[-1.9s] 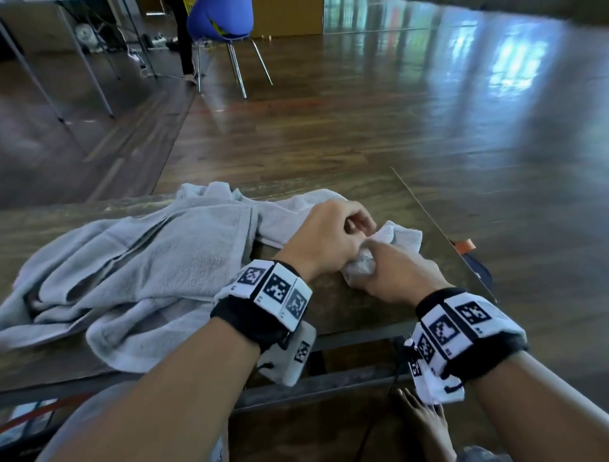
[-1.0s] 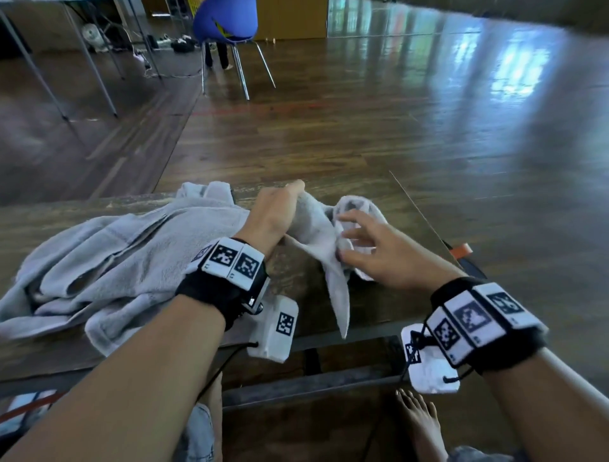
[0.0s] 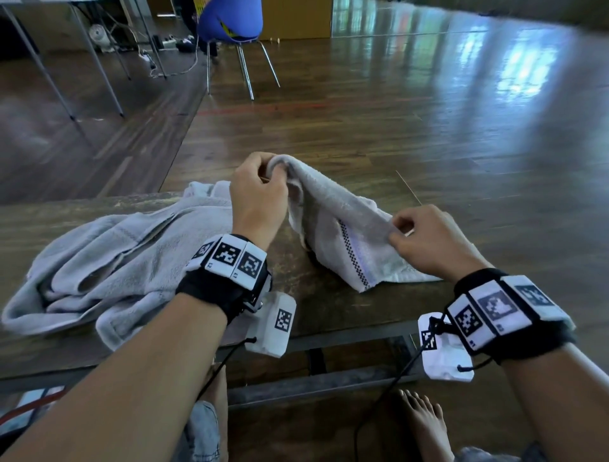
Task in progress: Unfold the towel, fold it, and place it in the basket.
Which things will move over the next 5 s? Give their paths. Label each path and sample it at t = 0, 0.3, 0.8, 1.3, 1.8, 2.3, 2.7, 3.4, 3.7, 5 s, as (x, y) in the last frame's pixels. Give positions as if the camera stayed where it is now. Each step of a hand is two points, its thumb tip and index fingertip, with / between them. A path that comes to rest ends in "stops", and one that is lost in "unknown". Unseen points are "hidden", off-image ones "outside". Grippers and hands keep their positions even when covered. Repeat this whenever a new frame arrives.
small pale towel with checkered stripe: (343, 229) (348, 234) (356, 235) (348, 256) (347, 272) (315, 145) (311, 151) (339, 135) (336, 145) (333, 232)
left hand: (280, 163)/(287, 162) (306, 207)/(298, 186) (301, 227)/(295, 234) (295, 218)/(284, 235) (333, 270)/(325, 264) (271, 149)/(275, 160) (256, 140)/(265, 132) (279, 125)/(284, 122) (274, 133)/(276, 120) (251, 256)/(244, 270)
right hand: (390, 232)/(389, 240) (381, 211)/(374, 216) (375, 206)/(370, 203) (405, 246)/(414, 259) (351, 274)/(351, 276) (361, 137)/(358, 135) (378, 128)/(372, 123) (410, 107)/(413, 96) (414, 112)/(415, 104) (447, 260)/(437, 264)

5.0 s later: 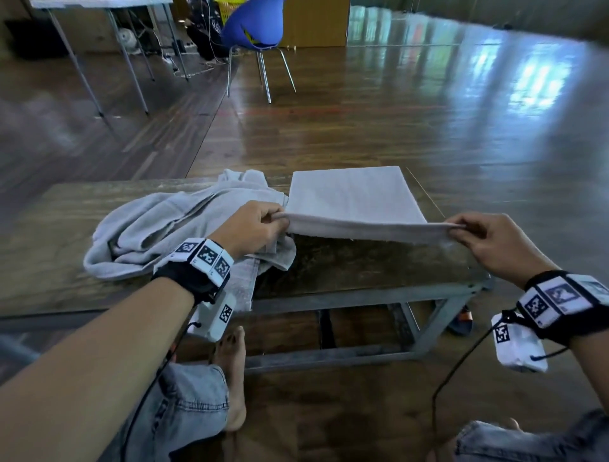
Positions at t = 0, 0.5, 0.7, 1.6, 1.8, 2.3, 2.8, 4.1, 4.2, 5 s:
small pale towel with checkered stripe: (354, 205) (365, 239) (364, 240) (367, 231) (364, 232) (371, 242) (370, 262) (366, 245) (368, 246) (363, 237)
left hand: (286, 222)/(280, 233) (297, 243)/(297, 253) (302, 218)/(292, 229) (303, 204)/(302, 211) (309, 229)/(305, 230) (305, 209)/(298, 215) (311, 238)/(302, 244) (303, 220)/(305, 220) (303, 219)/(303, 219) (300, 210)/(299, 209)
right hand: (448, 232)/(439, 234) (457, 247)/(452, 258) (438, 226)/(435, 235) (435, 204)/(432, 206) (412, 232)/(411, 235) (440, 210)/(440, 222) (429, 239)/(437, 247) (411, 215)/(414, 214) (411, 220)/(413, 218) (417, 197)/(419, 194)

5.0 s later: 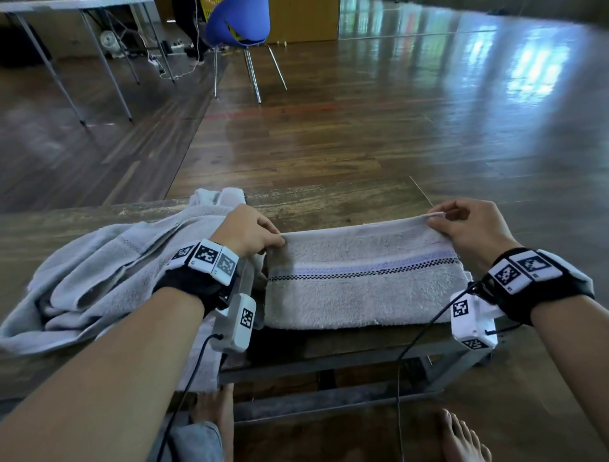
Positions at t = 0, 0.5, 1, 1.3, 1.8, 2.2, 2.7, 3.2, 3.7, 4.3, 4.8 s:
small pale towel with checkered stripe: (362, 274) (365, 272) (363, 278) (363, 279) (365, 279) (369, 285) (390, 146) (371, 270) (378, 272) (375, 281) (368, 294)
left hand: (281, 244)/(280, 245) (278, 236)/(274, 224) (275, 241)/(274, 233) (277, 245)/(275, 236) (276, 241)/(277, 236) (286, 240)/(283, 244) (277, 149)/(270, 140) (290, 290)/(281, 288) (302, 234)/(298, 238) (300, 249)/(296, 249) (280, 251)/(285, 249)
right hand: (426, 220)/(429, 217) (443, 223)/(445, 210) (443, 222)/(441, 211) (439, 221)/(438, 214) (452, 218)/(446, 211) (460, 235)/(453, 238) (528, 132)/(534, 132) (474, 284)/(477, 287) (456, 240)/(457, 245) (446, 254)/(446, 253) (452, 257)/(454, 259)

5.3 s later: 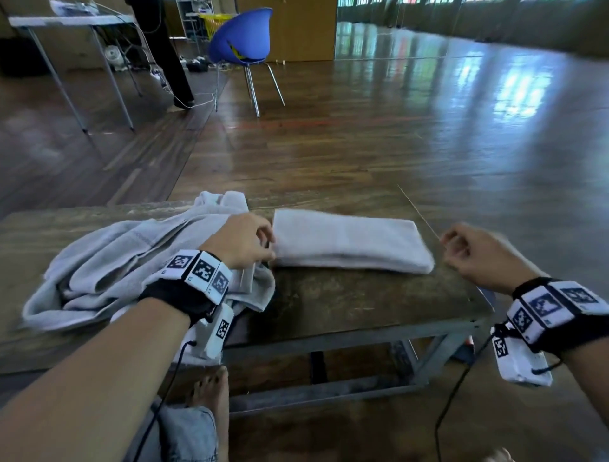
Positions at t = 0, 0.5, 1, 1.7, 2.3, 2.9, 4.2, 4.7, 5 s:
small pale towel with checkered stripe: (347, 242) (349, 244) (350, 244) (351, 246) (365, 284) (363, 282) (351, 280) (356, 259) (357, 254)
left hand: (275, 249)/(273, 242) (279, 252)/(263, 253) (274, 253)/(259, 248) (273, 253)/(266, 251) (349, 273)/(336, 274) (350, 285)/(340, 255) (329, 277)/(315, 256) (340, 259)/(322, 264) (317, 273)/(328, 266)
right hand: (447, 255)/(442, 246) (424, 257)/(437, 270) (437, 259)/(442, 272) (435, 257)/(440, 260) (386, 270)/(396, 278) (354, 291)/(355, 258) (364, 274)/(374, 247) (376, 264)/(373, 243) (376, 264)/(372, 251)

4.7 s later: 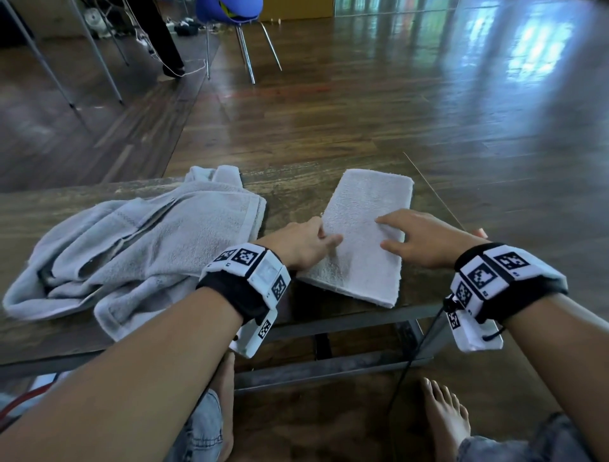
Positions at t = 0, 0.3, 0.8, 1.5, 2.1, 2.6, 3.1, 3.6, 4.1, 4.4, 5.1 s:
small pale towel with checkered stripe: (360, 236) (361, 230) (365, 220) (348, 251) (353, 260) (350, 258) (345, 256) (341, 247) (337, 240) stops
left hand: (342, 237)/(322, 242) (317, 252)/(329, 244) (330, 233)/(332, 233) (316, 222)/(303, 238) (325, 242)/(321, 246) (316, 234)/(307, 244) (313, 228)/(301, 216) (344, 246)/(328, 234) (375, 261)/(367, 257) (386, 262)/(374, 261) (379, 244)/(377, 250)
right hand: (381, 240)/(378, 218) (381, 241)/(377, 226) (408, 246)/(379, 223) (374, 252)/(375, 251) (383, 241)/(376, 244) (377, 228)/(387, 238) (377, 232)/(381, 231) (381, 246)/(389, 257) (384, 262)/(386, 257) (385, 253)/(385, 257) (374, 246)/(364, 235)

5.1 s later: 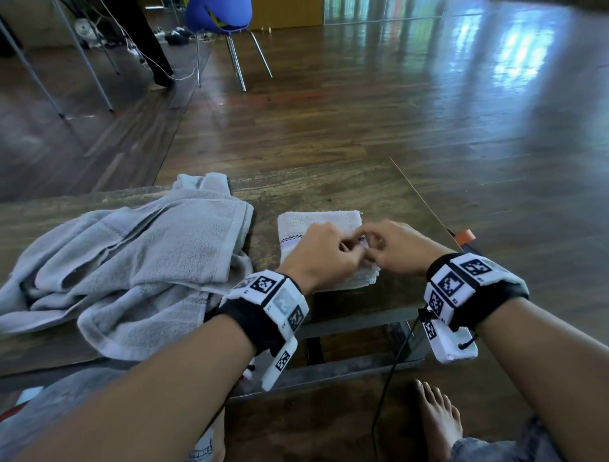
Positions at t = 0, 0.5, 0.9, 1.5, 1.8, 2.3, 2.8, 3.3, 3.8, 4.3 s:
small pale towel with checkered stripe: (326, 246) (333, 259) (335, 260) (338, 259) (339, 258) (323, 208) (198, 193) outside outside outside
left hand: (363, 247)/(362, 254) (338, 260)/(323, 226) (328, 249)/(313, 223) (310, 241)/(292, 220) (317, 240)/(297, 245) (310, 191)/(304, 186) (125, 162)/(114, 159) outside outside outside
right hand: (360, 250)/(350, 239) (327, 250)/(332, 224) (343, 246)/(359, 220) (347, 244)/(359, 219) (346, 243)/(357, 218) (344, 181)/(363, 157) (264, 204)/(265, 131) outside outside outside

